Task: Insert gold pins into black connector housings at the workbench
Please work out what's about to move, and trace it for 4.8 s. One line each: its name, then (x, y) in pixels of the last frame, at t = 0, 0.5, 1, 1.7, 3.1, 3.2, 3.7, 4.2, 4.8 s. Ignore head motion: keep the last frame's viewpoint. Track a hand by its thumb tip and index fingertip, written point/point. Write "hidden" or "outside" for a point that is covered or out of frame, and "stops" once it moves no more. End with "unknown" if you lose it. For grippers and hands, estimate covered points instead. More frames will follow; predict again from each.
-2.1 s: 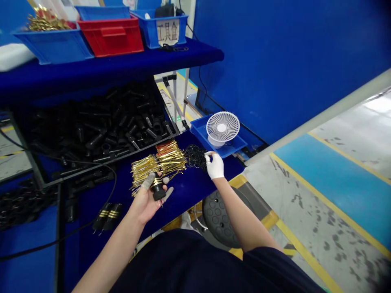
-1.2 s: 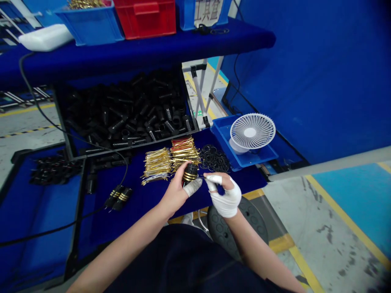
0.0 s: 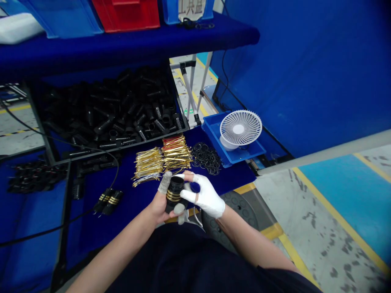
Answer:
black connector housing with gold bands: (175, 192) (173, 183) (175, 180) (180, 179) (162, 196) (158, 197) (147, 197) (144, 194) (132, 181)
left hand: (168, 174)/(193, 190) (167, 170)/(179, 171) (178, 173)/(177, 171) (190, 184)/(181, 164) (154, 175)/(178, 175) (152, 176)/(176, 176) (146, 179)/(167, 181) (160, 184)/(159, 171) (156, 184)/(149, 163)
right hand: (178, 193)/(174, 182) (208, 150)/(206, 149) (215, 154)/(213, 151) (194, 180)/(193, 181) (202, 152)/(204, 152) (201, 150)/(202, 151) (201, 147)/(199, 145) (180, 172)/(182, 165) (166, 186)/(160, 185)

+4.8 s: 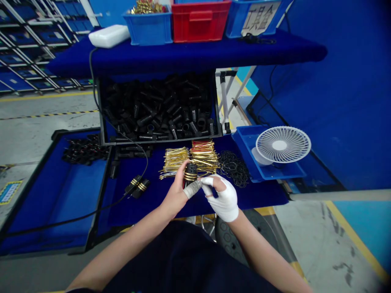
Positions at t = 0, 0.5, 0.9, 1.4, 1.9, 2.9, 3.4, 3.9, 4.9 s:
black connector housing with gold bands: (191, 173) (192, 178) (177, 193) (154, 198) (139, 190) (133, 191) stops
black connector housing: hidden hidden hidden hidden hidden hidden hidden (131, 170) (140, 193)
gold pin strip with white wire: hidden hidden hidden hidden hidden (183, 150) (179, 155) (173, 164) (158, 185)
left hand: (199, 181)/(190, 161) (194, 185)/(190, 165) (180, 177)/(192, 185) (164, 197)/(161, 190) (143, 184)/(138, 172) (138, 162)/(141, 153) (140, 163)/(138, 155) (121, 159)/(134, 159) (154, 196)/(151, 187)
right hand: (204, 185)/(201, 182) (191, 187)/(190, 173) (181, 191)/(179, 185) (187, 183)/(184, 181) (169, 158)/(168, 158) (192, 141)/(193, 142) unknown

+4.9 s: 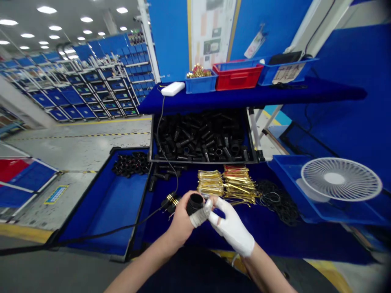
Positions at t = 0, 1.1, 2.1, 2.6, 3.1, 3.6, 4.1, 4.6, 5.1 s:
black connector housing: (195, 205) (203, 212) (208, 210) (209, 212) (209, 199) (201, 205) (206, 204) (209, 205) (197, 202)
gold pin strip with white wire: (210, 201) (211, 222) (193, 234) (192, 234) (201, 218) (201, 200) (203, 197) (205, 195) (208, 191)
gold pin strip with black wire: hidden hidden hidden hidden hidden (227, 202) (241, 201) (223, 210) (215, 190)
left hand: (211, 210)/(203, 201) (208, 206)/(211, 198) (210, 204)/(210, 207) (206, 205)/(207, 210) (204, 192)/(206, 195) (197, 184)/(206, 199) (204, 189)/(209, 193) (216, 201)/(215, 196) (195, 187)/(202, 189)
right hand: (204, 209)/(207, 211) (214, 207)/(217, 206) (266, 197)/(252, 214) (233, 200)/(222, 214) (245, 187)/(241, 187) (223, 208)/(224, 208) (247, 200)/(246, 200) (220, 212)/(223, 216) (228, 190)/(223, 187)

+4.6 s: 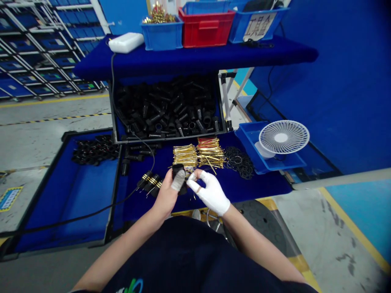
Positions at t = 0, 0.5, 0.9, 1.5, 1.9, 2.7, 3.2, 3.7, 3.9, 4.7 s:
black connector housing: (179, 177) (167, 177) (165, 173) (166, 174) (178, 185) (182, 188) (187, 188) (188, 192) (181, 185) (177, 180)
gold pin strip with white wire: (176, 168) (178, 165) (172, 159) (173, 159) hidden hidden hidden (168, 212) (168, 209) (169, 195)
gold pin strip with black wire: (193, 179) (185, 162) (178, 161) (179, 158) (196, 171) (208, 182) (201, 188) (170, 213) hidden hidden
left hand: (184, 172)/(185, 168) (163, 162)/(172, 163) (159, 162)/(162, 163) (162, 163)/(167, 164) (175, 170)/(182, 174) (183, 176)/(187, 176) (182, 176)/(190, 174) (191, 185)/(190, 185) (185, 178)/(186, 177) (176, 172)/(177, 174)
right hand: (190, 181)/(193, 184) (198, 159)/(195, 158) (193, 156)/(184, 156) (187, 160)/(186, 155) (185, 173)/(184, 172) (186, 182)/(184, 181) (190, 180)/(194, 184) (191, 183)/(194, 187) (193, 185)/(198, 191) (184, 173)/(185, 176)

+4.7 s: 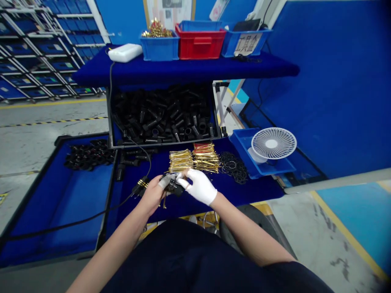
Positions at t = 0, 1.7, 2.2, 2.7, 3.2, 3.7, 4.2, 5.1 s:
black connector housing: (172, 186) (168, 175) (164, 177) (165, 181) (175, 184) (176, 189) (167, 184) (171, 167)
gold pin strip with white wire: (165, 200) hidden hidden (174, 162) (170, 185) (164, 212) (153, 212) hidden
gold pin strip with black wire: hidden hidden hidden (177, 166) (194, 182) (166, 212) (154, 211) hidden
gold pin strip with red wire: hidden (182, 173) (178, 174) (180, 168) (184, 176) (169, 203) (161, 197) hidden
left hand: (172, 177)/(173, 179) (163, 165)/(171, 165) (177, 180)/(170, 172) (161, 172)/(167, 168) (173, 183)/(175, 173) (176, 183)/(174, 182) (172, 178)/(171, 175) (155, 159)/(166, 161)
right hand: (180, 178)/(181, 182) (184, 174)/(185, 174) (175, 185)/(182, 187) unknown

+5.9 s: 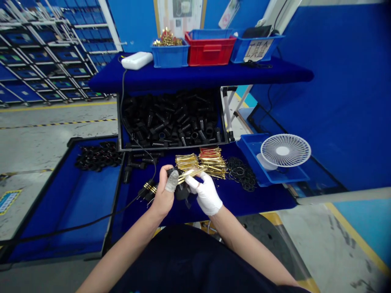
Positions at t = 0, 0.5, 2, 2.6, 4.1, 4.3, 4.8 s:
black connector housing: (179, 186) (168, 173) (193, 180) (204, 186) (209, 193) (211, 198) (226, 188)
gold pin strip with white wire: (187, 173) (183, 152) (193, 171) (203, 178) (209, 192) (215, 189) (227, 183)
gold pin strip with black wire: (188, 177) (183, 155) (193, 174) (204, 182) (208, 196) (215, 192) (227, 185)
gold pin strip with red wire: (189, 179) (181, 160) (193, 177) (204, 185) (208, 199) (215, 195) (228, 187)
left hand: (176, 173)/(175, 171) (167, 162)/(164, 152) (186, 162)/(190, 165) (209, 171)/(208, 171) (224, 211)/(215, 186) (222, 192)/(214, 183) (231, 180)/(227, 179)
right hand: (186, 176)/(186, 177) (187, 170)/(179, 176) (203, 190)/(201, 187) (199, 198)/(200, 198) (262, 225)/(239, 228) (236, 190)/(234, 190) (248, 172)/(246, 172)

